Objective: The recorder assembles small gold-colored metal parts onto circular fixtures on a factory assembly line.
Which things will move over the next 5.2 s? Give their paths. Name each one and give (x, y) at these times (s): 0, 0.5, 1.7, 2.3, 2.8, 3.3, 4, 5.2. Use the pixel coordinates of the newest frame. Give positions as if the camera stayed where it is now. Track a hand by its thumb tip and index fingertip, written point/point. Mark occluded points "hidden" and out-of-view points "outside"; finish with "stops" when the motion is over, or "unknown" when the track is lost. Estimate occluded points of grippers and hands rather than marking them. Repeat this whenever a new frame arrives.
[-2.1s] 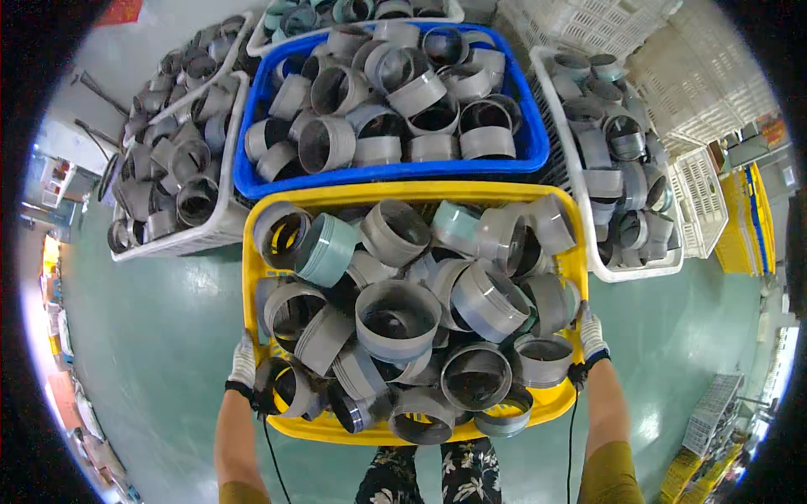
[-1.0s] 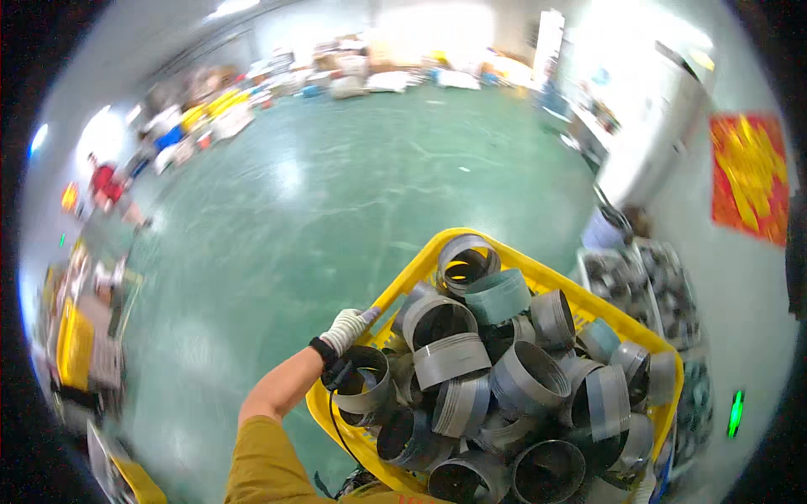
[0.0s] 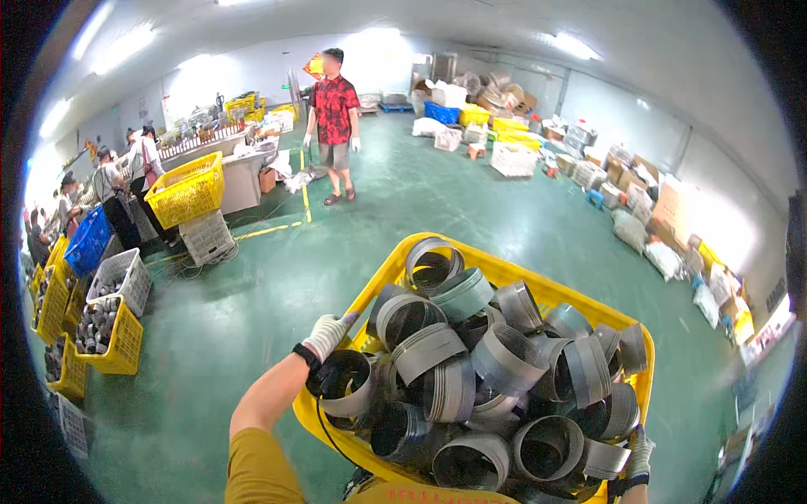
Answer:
yellow basket of grey rings: (479, 384) (462, 219) (393, 114) (359, 103) (328, 96) (298, 98) (251, 101) (191, 119)
left hand: (356, 312)/(346, 327) (389, 183)/(380, 195) (359, 110)/(358, 118) (336, 101)/(332, 107) (308, 97)/(306, 102) (277, 101)/(276, 105) (234, 107)/(234, 109) (178, 124)/(178, 128)
right hand: (640, 427)/(630, 433) (586, 256)/(581, 266) unknown

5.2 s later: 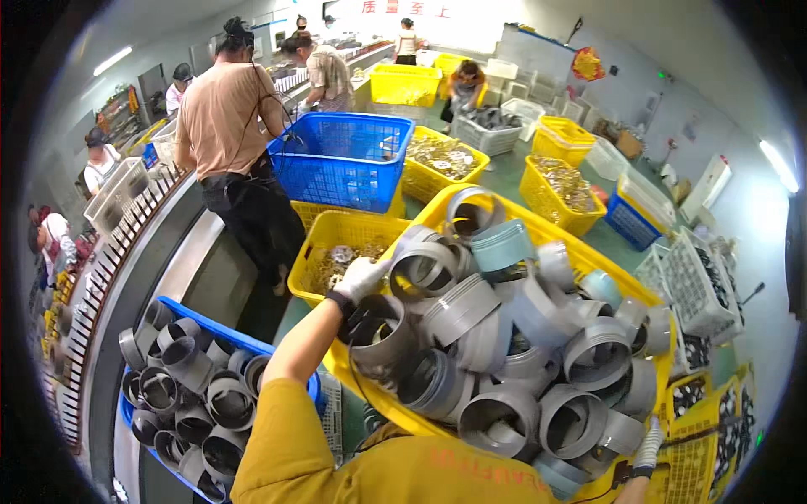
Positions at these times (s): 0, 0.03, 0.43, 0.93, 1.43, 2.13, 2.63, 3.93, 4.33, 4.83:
yellow basket of grey rings: (507, 350) (507, 338) (522, 239) (514, 178) (502, 147) (488, 160) (483, 162) (489, 164) (489, 158) (481, 160)
left hand: (392, 268)/(382, 280) (395, 254)/(386, 268) (437, 191)/(427, 204) (442, 149)/(436, 163) (451, 122)/(446, 131) (445, 140)/(439, 151) (442, 146)/(438, 158) (443, 136)/(436, 147) stops
right hand: (656, 419)/(649, 419) (658, 405)/(650, 405) (649, 277)/(641, 281) (617, 187)/(616, 194) (586, 147)/(584, 156) (549, 138)/(547, 144) (544, 137)/(543, 142) (555, 155)/(554, 158) (561, 152)/(562, 157) (549, 151)/(548, 157)

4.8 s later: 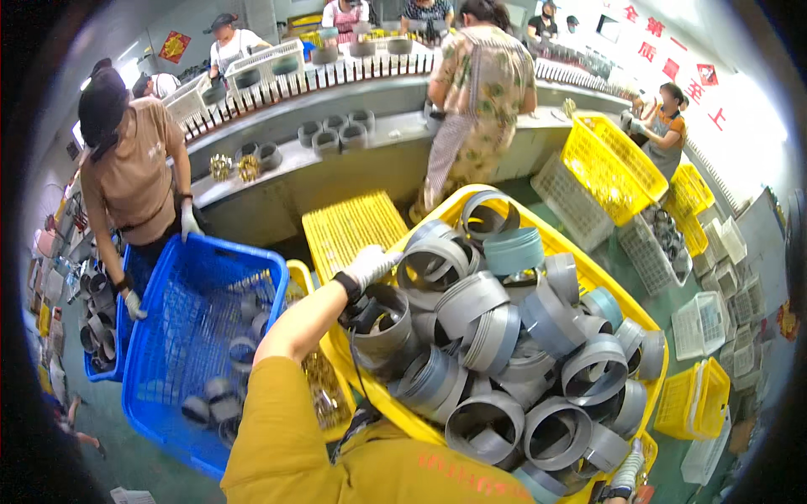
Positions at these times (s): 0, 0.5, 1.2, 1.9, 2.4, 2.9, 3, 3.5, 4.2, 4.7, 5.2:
yellow basket of grey rings: (499, 346) (466, 318) (411, 277) (396, 270) stops
solid silver toothed disc: hidden (608, 360) (608, 360) (608, 360) (608, 360) (608, 360) (608, 360) (608, 360) (608, 360) (610, 371) (637, 263)
left hand: (402, 256)/(386, 262) (376, 249)/(363, 261) (379, 223)/(376, 209) (567, 421)/(560, 416) (592, 373)/(586, 373) (595, 420)/(590, 424) (612, 418)/(605, 427) (610, 335)/(606, 338) (599, 307)/(593, 311) (601, 322)/(589, 317) (602, 277)/(593, 279)
right hand: (630, 439)/(623, 441) (593, 377)/(588, 381) (450, 396)/(445, 397) (621, 448)/(615, 444) (655, 443)/(650, 445) (638, 349)/(635, 351) (641, 348)/(637, 351) (656, 281)/(652, 285) (632, 337)/(635, 338) (612, 373)/(612, 378) (647, 256)/(645, 257)

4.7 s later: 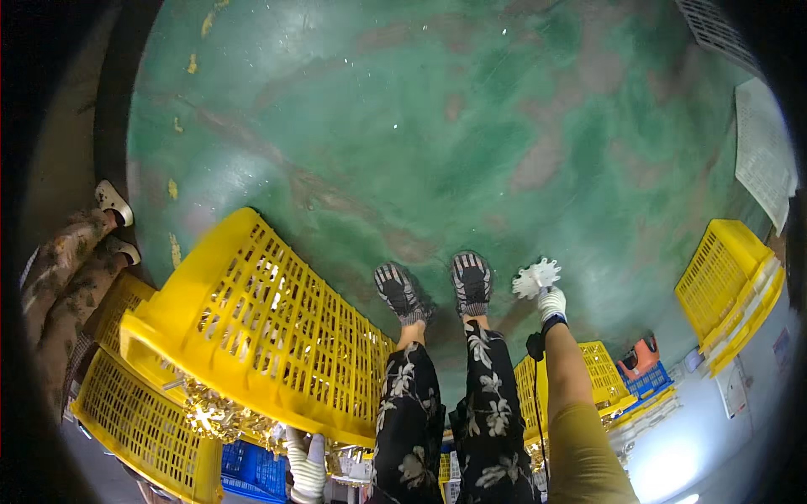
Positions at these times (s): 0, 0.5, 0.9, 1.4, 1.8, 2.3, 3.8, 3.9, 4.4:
solid silver toothed disc: (536, 277) outside hidden hidden hidden hidden hidden hidden hidden
left hand: (319, 440)/(292, 413) (200, 471)/(195, 448) unknown

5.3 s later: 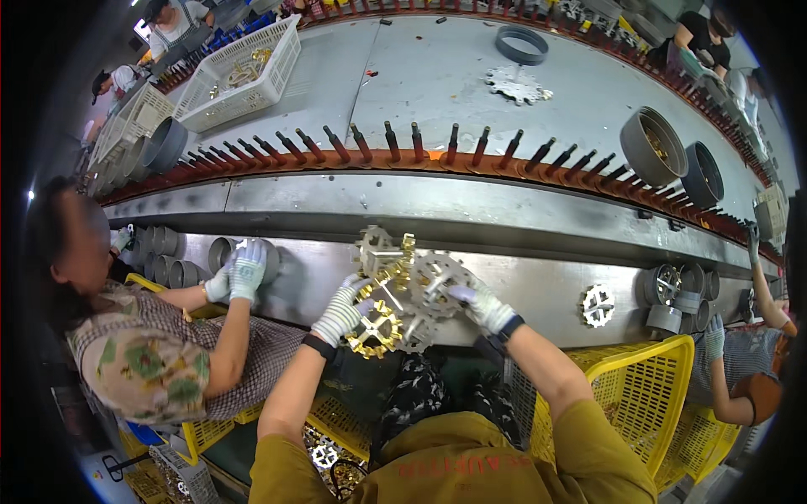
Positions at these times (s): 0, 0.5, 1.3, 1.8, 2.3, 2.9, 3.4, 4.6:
bunch of gold and silver fixture wheels: (401, 290) (381, 273) (344, 240) stops
bunch of mostly silver fixture wheels: hidden hidden (572, 391) (572, 391) (564, 385) (581, 398) (570, 393) (520, 287)
left hand: (372, 304)/(371, 281) (317, 268)/(297, 251) (387, 299)/(391, 276) (585, 393)/(597, 378) (562, 359)/(568, 346) (584, 368)/(587, 360) (576, 379)/(576, 369) (490, 292)/(481, 273)
right hand: (453, 291)/(447, 268) (450, 261)/(467, 253) (583, 393)/(587, 384) (559, 469)/(569, 467) (544, 427)/(553, 416) (579, 421)/(573, 416) (570, 399)/(567, 399) (524, 298)/(534, 270)

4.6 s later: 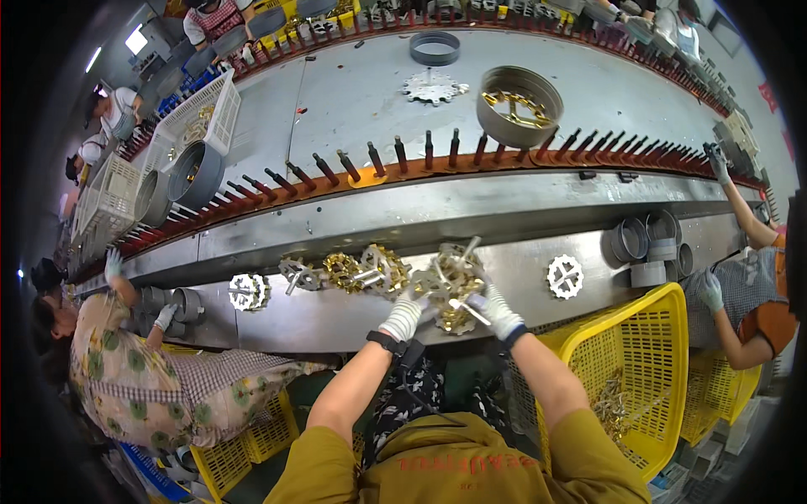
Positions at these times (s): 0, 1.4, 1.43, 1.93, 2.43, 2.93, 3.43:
silver spoked fixture wheel: (565, 277) (565, 277) (565, 277) (565, 277) (405, 277) (469, 292) (477, 286)
bunch of mostly silver fixture wheels: (453, 289) (355, 288) stops
grey plastic ring: (620, 243) (620, 243) (620, 243) (590, 229) (465, 278) (463, 259) (459, 275)
left hand: (425, 301)/(416, 285) (394, 326)/(387, 306) (393, 325)/(383, 302) (384, 317)/(363, 310) (403, 280)/(406, 273) (485, 293)/(482, 264) (452, 306)/(438, 279)
right hand: (458, 299)/(466, 267) (575, 268)/(576, 264) (588, 262)/(589, 259) (594, 247)/(592, 248) (494, 271)/(490, 276) (474, 298)/(478, 288) (466, 278)/(473, 271)

